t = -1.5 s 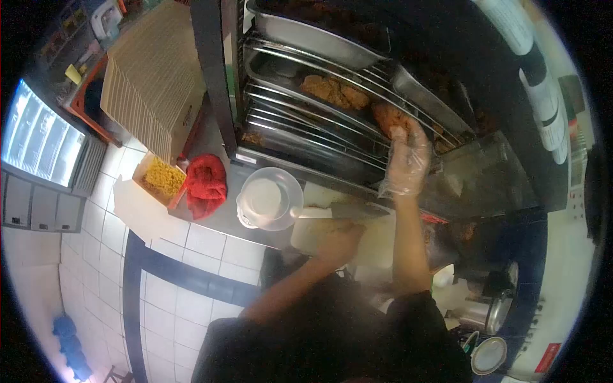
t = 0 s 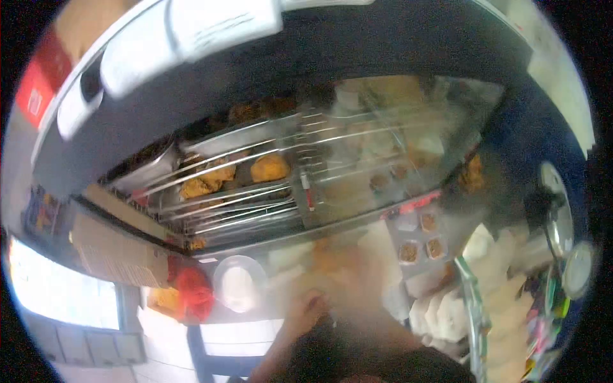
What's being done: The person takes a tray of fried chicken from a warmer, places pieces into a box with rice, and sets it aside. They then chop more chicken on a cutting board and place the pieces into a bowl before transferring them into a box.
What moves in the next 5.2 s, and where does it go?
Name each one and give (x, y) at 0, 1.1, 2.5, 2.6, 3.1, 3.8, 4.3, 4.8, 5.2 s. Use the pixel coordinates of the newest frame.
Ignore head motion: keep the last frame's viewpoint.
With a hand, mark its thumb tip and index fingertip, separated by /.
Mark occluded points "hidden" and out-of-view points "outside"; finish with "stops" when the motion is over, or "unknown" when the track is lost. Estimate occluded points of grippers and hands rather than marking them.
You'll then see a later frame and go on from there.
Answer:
fried chicken fillet: (330, 259) (505, 189) (464, 182) (464, 182) (464, 182) (464, 182) (464, 182) (464, 182) (465, 176)
dark stone pestle: hidden hidden (483, 126) (488, 124) (482, 147) (483, 157) (476, 153) (479, 145) (469, 137)
left hand: (324, 293)/(323, 296) (470, 181)/(464, 179) (491, 128)/(485, 123) (497, 126)/(491, 125) (490, 153)/(482, 145) (488, 154)/(481, 147) (482, 153)/(476, 144) (485, 142)/(477, 135) (477, 140)/(465, 132)
right hand: (334, 268)/(336, 247) (511, 184)/(513, 184) (480, 187)/(476, 179) (479, 187)/(476, 181) (479, 187)/(478, 182) (479, 184)/(478, 182) (479, 185)/(478, 183) (480, 181)/(479, 178) (477, 177)/(477, 178)

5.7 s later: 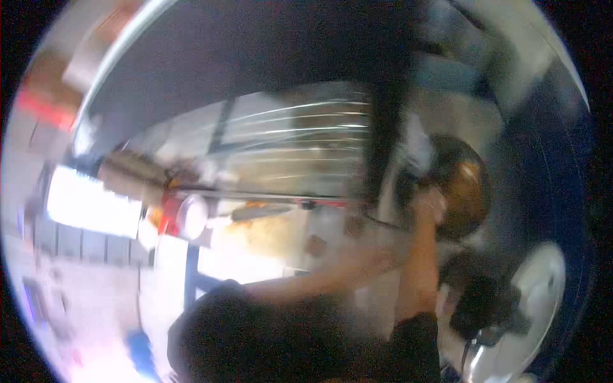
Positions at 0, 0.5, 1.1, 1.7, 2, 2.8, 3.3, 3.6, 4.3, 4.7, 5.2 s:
fried chicken fillet: hidden hidden hidden (152, 242) (126, 238) (147, 257) (167, 297) (185, 326) outside outside outside
white takeaway box of noodles: (151, 222) (151, 222) (151, 221) (151, 230) (145, 244) (172, 262) (182, 322) (205, 353) (251, 375) outside outside
white paper order ticket: hidden (88, 122) (88, 122) (88, 122) (88, 122) (88, 122) (88, 122) (88, 122) (80, 123) (174, 334) outside
left hand: (383, 261)/(386, 247) (167, 251)/(170, 249) (154, 229)/(157, 232) (143, 238)/(147, 236) (137, 244)/(143, 243) (165, 245)/(175, 244) (183, 291)/(192, 299) (185, 338)/(199, 335) (60, 157)/(75, 144) (131, 332)/(140, 331) outside
right hand: (416, 184)/(432, 187) (415, 186)/(426, 185) (280, 219)/(298, 211) (146, 238)/(150, 233) (121, 241)/(124, 235) (144, 263)/(147, 253) (173, 345)/(189, 338) (211, 376)/(221, 364) outside outside outside

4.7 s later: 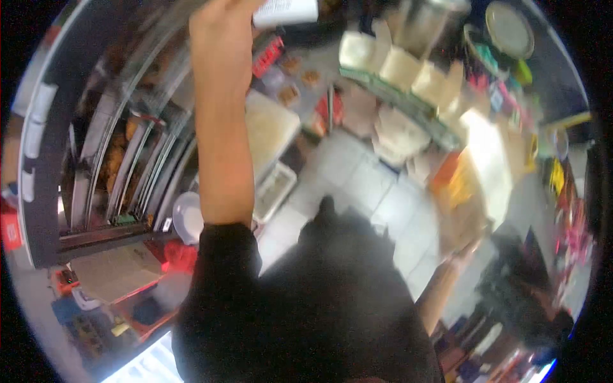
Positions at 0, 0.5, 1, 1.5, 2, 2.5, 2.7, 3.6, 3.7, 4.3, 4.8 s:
fried chicken fillet: (471, 252) (515, 287) (494, 298) (494, 287) (516, 229) (524, 209) (526, 204) (531, 209) stops
white takeaway box of noodles: (465, 191) (526, 269) (504, 287) (504, 279) (521, 220) (527, 202) stops
white paper order ticket: (286, 10) (513, 201) (532, 283) (523, 255) (517, 204) (530, 186) (516, 199) (523, 212) stops
small printed carton filled with chicken bites: hidden hidden (511, 132) (511, 132) (511, 132) (511, 132) (511, 132) (511, 132) (510, 132) (523, 145) (547, 235)
left hand: outside (523, 198)/(515, 191) (536, 279)/(531, 280) (525, 251)/(521, 253) (517, 200)/(516, 198) (528, 185)/(526, 185) (515, 194)/(511, 189) (502, 145)/(494, 147) (499, 132)/(492, 135) (516, 158)/(512, 150) (544, 236)/(541, 224)
right hand: (483, 228)/(475, 204) (530, 287)/(532, 272) (507, 310)/(504, 297) (505, 295)/(501, 290) (527, 236)/(523, 230) (535, 216)/(526, 212) (536, 213)/(527, 210) (542, 228)/(536, 228) (540, 233)/(533, 233) (540, 229)/(535, 227) (552, 240)/(545, 237)

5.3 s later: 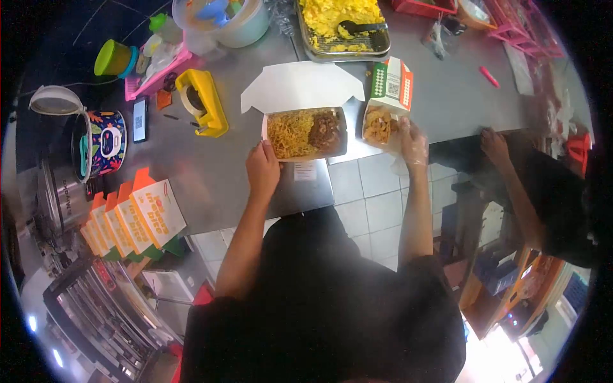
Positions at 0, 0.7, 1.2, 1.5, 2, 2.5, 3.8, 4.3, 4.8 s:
fried chicken fillet: (326, 131) (349, 115) hidden hidden hidden hidden hidden hidden hidden
white takeaway box of noodles: (306, 131) (330, 111) hidden hidden hidden hidden hidden hidden hidden
empty green, orange and yellow printed carton: hidden hidden hidden hidden hidden (86, 375) hidden (160, 378) (191, 374)
left hand: (267, 137)/(270, 146) (216, 272)/(206, 264) (193, 341)/(189, 339) (179, 352)/(176, 353) outside (90, 376)/(89, 376) (87, 373)/(86, 376) (165, 376)/(165, 375) (194, 379)/(194, 377)
right hand: (403, 116)/(404, 121) (359, 213)/(358, 220) (248, 233)/(253, 234) (172, 279)/(176, 278) (93, 379)/(89, 375) (76, 363)/(73, 360) unknown

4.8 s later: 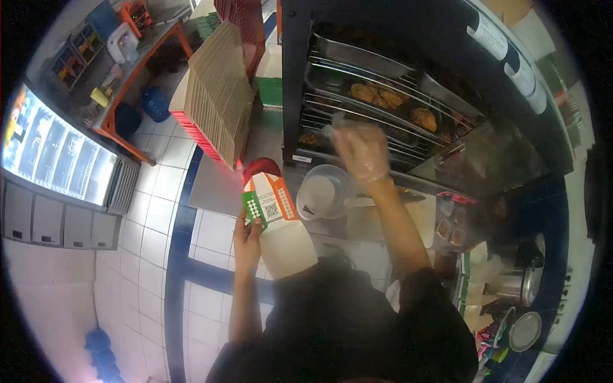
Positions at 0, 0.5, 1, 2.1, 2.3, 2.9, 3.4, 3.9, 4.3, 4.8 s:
empty green, orange and yellow printed carton: (279, 226) (306, 226) (294, 233) (302, 262) (300, 261) (285, 264) (285, 263) (284, 270) (292, 280) (274, 274)
steel tray of fried chicken strips: (362, 56) (360, 55) (392, 139) (409, 217) stops
clear plastic bowl: (326, 191) (326, 191) (326, 191) (326, 191) (326, 191) (311, 195) (315, 198) stops
left hand: (258, 216)/(255, 205) (288, 214)/(295, 200) (286, 211)/(291, 200) (311, 237)/(310, 213) (310, 236)/(309, 212) (300, 239)/(298, 216) (302, 241)/(305, 221) (306, 240)/(304, 222) (306, 247)/(304, 237) (264, 250)/(266, 253)
right hand: (342, 133)/(345, 125) (396, 56)/(386, 57) (460, 190)/(451, 188) (442, 219)/(439, 213) (389, 211)/(389, 202) (340, 197)/(341, 191) (350, 199)/(355, 197) (387, 201)/(393, 190) (383, 202)/(384, 190) (408, 200)/(407, 193)

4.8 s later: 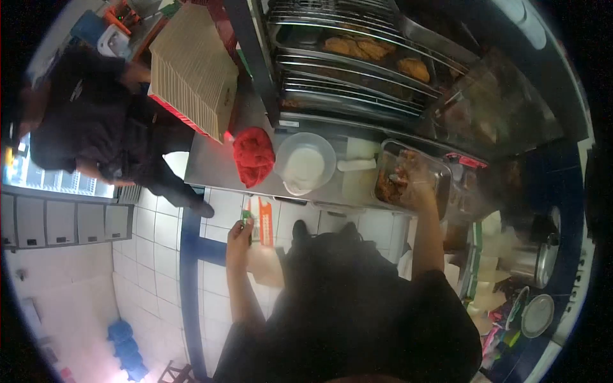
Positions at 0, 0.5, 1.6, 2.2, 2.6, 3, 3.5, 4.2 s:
empty green, orange and yellow printed carton: (263, 244) (288, 206) (303, 142) (322, 157) (319, 178) (278, 134) (277, 143) (293, 128)
small lidded steel pan: hidden hidden hidden (349, 82) (248, 111) (178, 167) (215, 156) (218, 156)
left hand: (252, 219)/(256, 222) (284, 150)/(306, 147) (286, 84)/(297, 89) (297, 111)/(318, 99) (283, 130)/(307, 111) (249, 134)/(267, 112) (241, 133)/(257, 111) (282, 76)/(297, 58)
right hand: (405, 160)/(405, 153) (393, 153)/(398, 146) (338, 38)/(332, 44) (397, 64)/(399, 69) (283, 143)/(284, 103) (182, 150)/(182, 152) (222, 151)/(226, 152) (401, 214)/(400, 198)

